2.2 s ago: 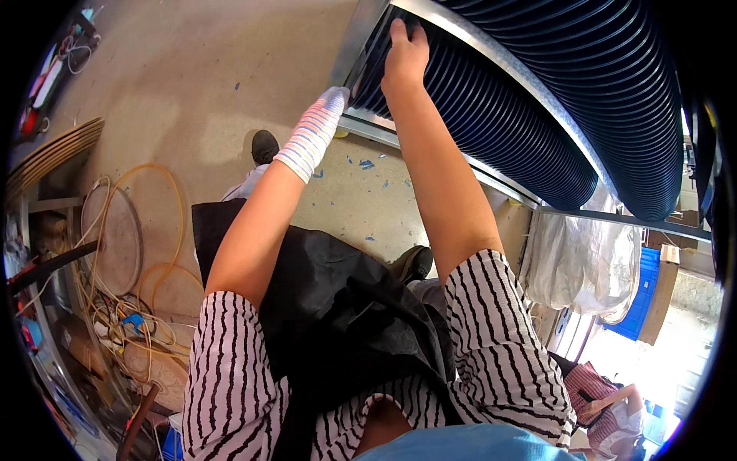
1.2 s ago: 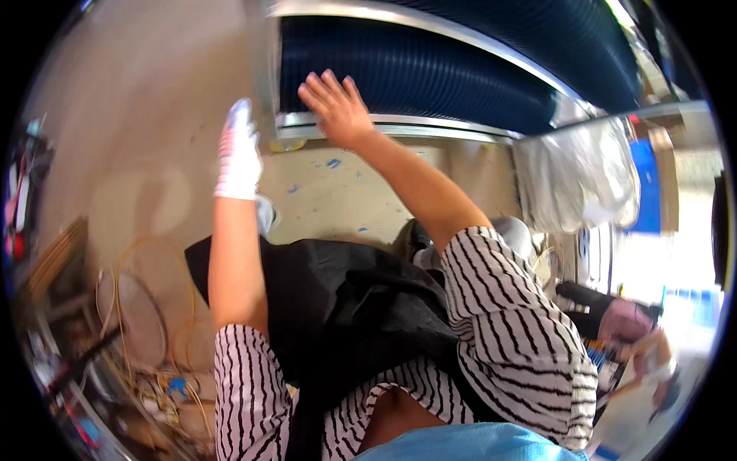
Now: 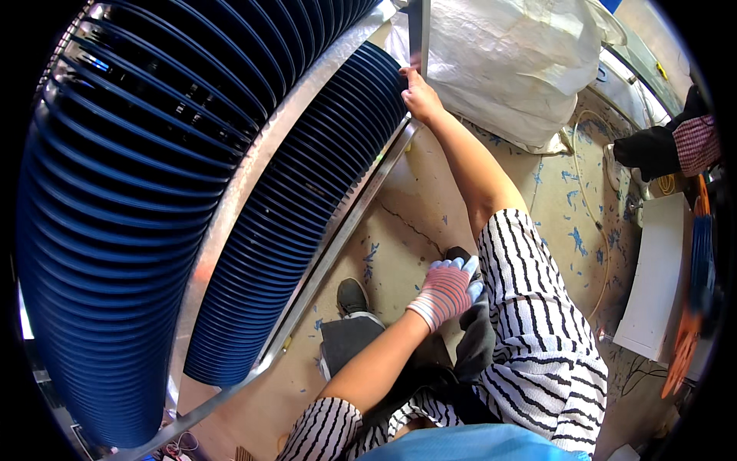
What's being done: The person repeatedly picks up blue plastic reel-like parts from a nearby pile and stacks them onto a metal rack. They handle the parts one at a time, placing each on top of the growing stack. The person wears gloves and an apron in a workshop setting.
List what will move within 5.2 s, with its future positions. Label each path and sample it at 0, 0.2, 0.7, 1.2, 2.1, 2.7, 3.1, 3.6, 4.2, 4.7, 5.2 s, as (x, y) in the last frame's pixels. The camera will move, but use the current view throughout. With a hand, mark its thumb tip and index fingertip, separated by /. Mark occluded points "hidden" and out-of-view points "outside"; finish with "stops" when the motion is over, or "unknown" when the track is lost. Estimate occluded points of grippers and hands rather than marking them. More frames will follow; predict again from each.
blue plastic reel: (393, 67) (384, 65) (383, 58) (374, 59) (365, 94) (361, 98) (378, 92) (373, 87) (368, 88) stops
left hand: (475, 287)/(470, 264) (477, 292)/(467, 277) (479, 301)/(472, 290) (483, 304)/(481, 290) (474, 340)/(470, 328) (473, 342)/(469, 331) (470, 347)/(466, 319) (474, 340)/(471, 318) (476, 336)/(476, 317) (477, 332)/(476, 317) (473, 339)/(471, 326)
right hand: (406, 89)/(401, 69) (400, 85)/(393, 69) (395, 72)/(398, 69) (383, 77)/(375, 70) (373, 107)/(352, 99) (355, 117)/(355, 107) (384, 93)/(394, 79) (376, 89)/(380, 84) (372, 94)/(351, 85) (358, 101)/(350, 89) (354, 112)/(344, 105)

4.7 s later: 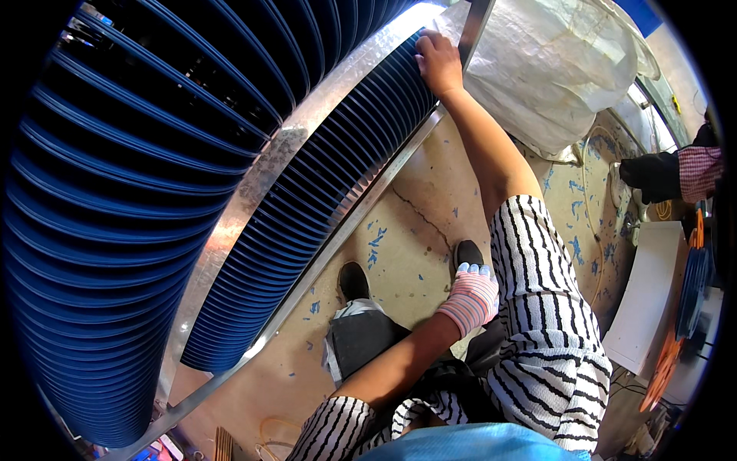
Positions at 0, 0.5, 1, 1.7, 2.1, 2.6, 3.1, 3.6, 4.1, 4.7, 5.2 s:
blue plastic reel: (432, 39) (432, 40) (436, 57) stops
left hand: (491, 291)/(490, 278) (492, 290)/(488, 280) (492, 292)/(488, 280) (494, 299)/(490, 282) (494, 296)/(490, 277) (493, 294)/(487, 279) (492, 295)/(491, 273) (499, 292)/(495, 265) (496, 262)/(500, 257) (501, 283)/(498, 276) (501, 284)/(495, 277)
right hand: (418, 54)/(414, 43) (414, 61)/(407, 53) (406, 66)/(392, 57) (394, 77)/(383, 68) (388, 84)/(383, 75) (387, 90)/(373, 83) (378, 94)/(373, 84) (372, 102)/(366, 94) (370, 106)/(352, 98) (358, 115)/(354, 106) (353, 127)/(348, 118)

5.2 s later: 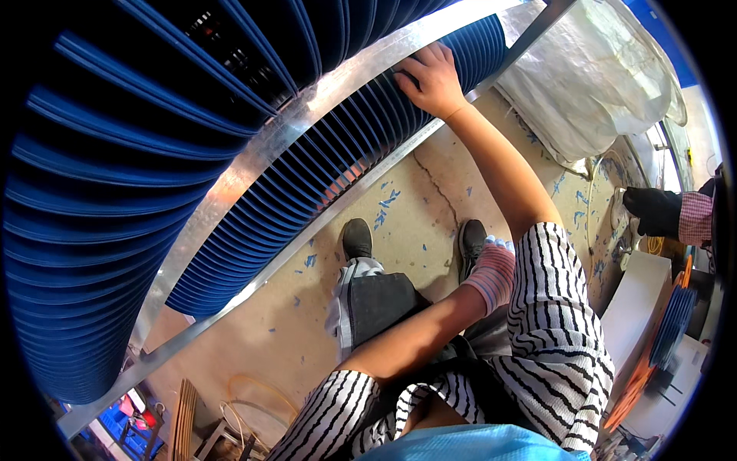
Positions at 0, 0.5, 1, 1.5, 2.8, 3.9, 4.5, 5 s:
left hand: (509, 271)/(503, 263) (496, 229)/(525, 235) (501, 235)/(530, 237) (507, 237)/(533, 240) (502, 233)/(534, 239) (514, 247)/(537, 238) (528, 259)/(536, 235) (530, 269)/(531, 236)
right hand: (403, 77)/(402, 67) (398, 81)/(389, 76) (390, 90)/(388, 83) (382, 99)/(381, 92) (359, 126)/(352, 116) (342, 134)/(334, 129) (337, 146)/(334, 136) (331, 152)/(324, 148)

